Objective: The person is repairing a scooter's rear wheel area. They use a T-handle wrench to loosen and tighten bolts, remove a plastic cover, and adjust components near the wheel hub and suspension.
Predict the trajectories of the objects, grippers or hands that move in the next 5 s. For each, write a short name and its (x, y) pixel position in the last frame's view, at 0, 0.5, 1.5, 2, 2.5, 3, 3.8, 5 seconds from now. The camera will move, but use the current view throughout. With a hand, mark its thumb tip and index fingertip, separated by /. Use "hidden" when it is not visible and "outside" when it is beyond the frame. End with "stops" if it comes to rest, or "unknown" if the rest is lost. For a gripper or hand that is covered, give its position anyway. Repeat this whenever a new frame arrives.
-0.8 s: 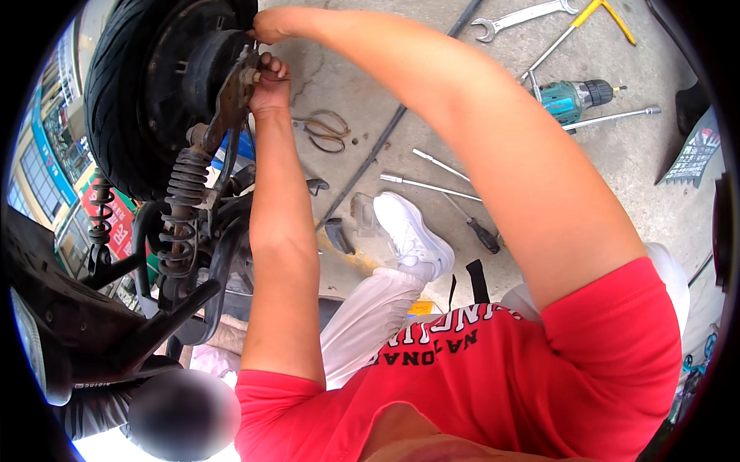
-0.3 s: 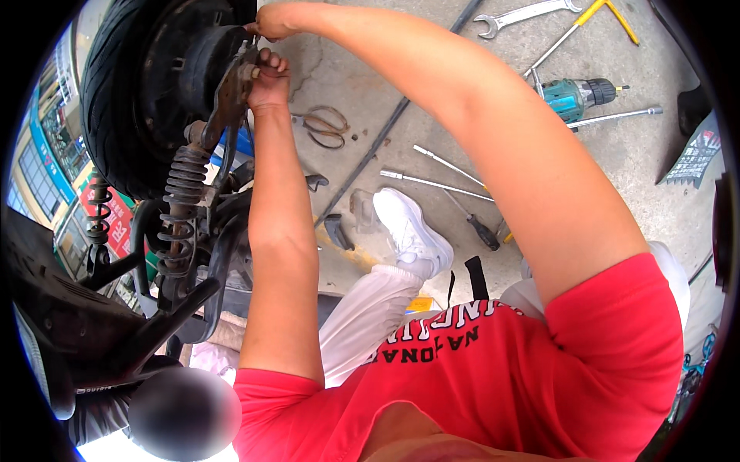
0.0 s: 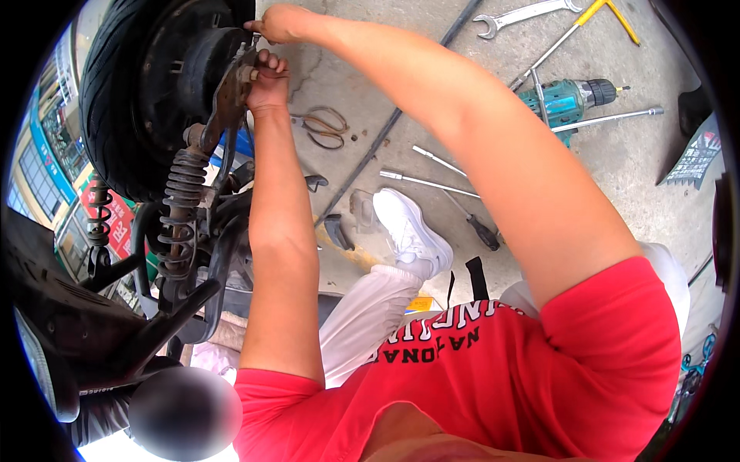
right hand: (245, 32)/(269, 40) (260, 8)/(254, 38) (281, 13)/(271, 28) (266, 23)/(263, 36) (281, 13)/(267, 33) (282, 20)/(270, 27) stops

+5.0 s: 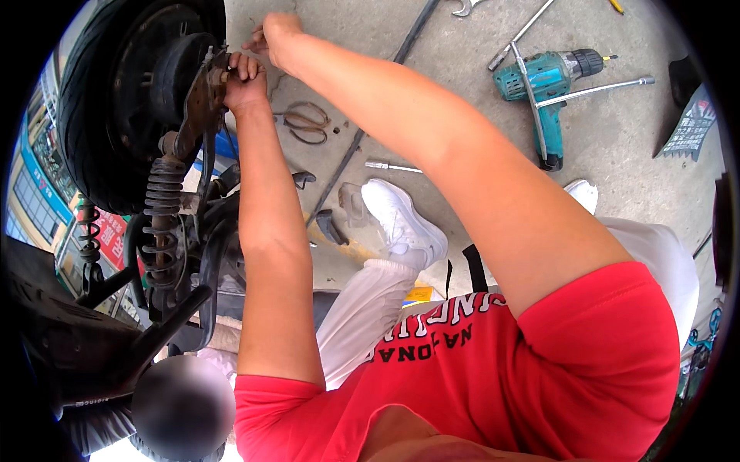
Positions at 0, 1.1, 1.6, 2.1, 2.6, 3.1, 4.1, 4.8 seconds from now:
left hand: (214, 68)/(226, 61) (213, 62)/(223, 49) (213, 65)/(222, 55) (214, 61)/(222, 54) (224, 53)/(226, 42) (267, 252)/(272, 220) (294, 451)/(298, 453) (293, 433)/(291, 434)
right hand: (254, 20)/(243, 31) (220, 45)/(229, 57) (214, 45)/(228, 61) (216, 46)/(227, 58) (224, 41)/(235, 50) (288, 46)/(294, 50) (383, 2)/(384, 4) (384, 50)/(387, 43)

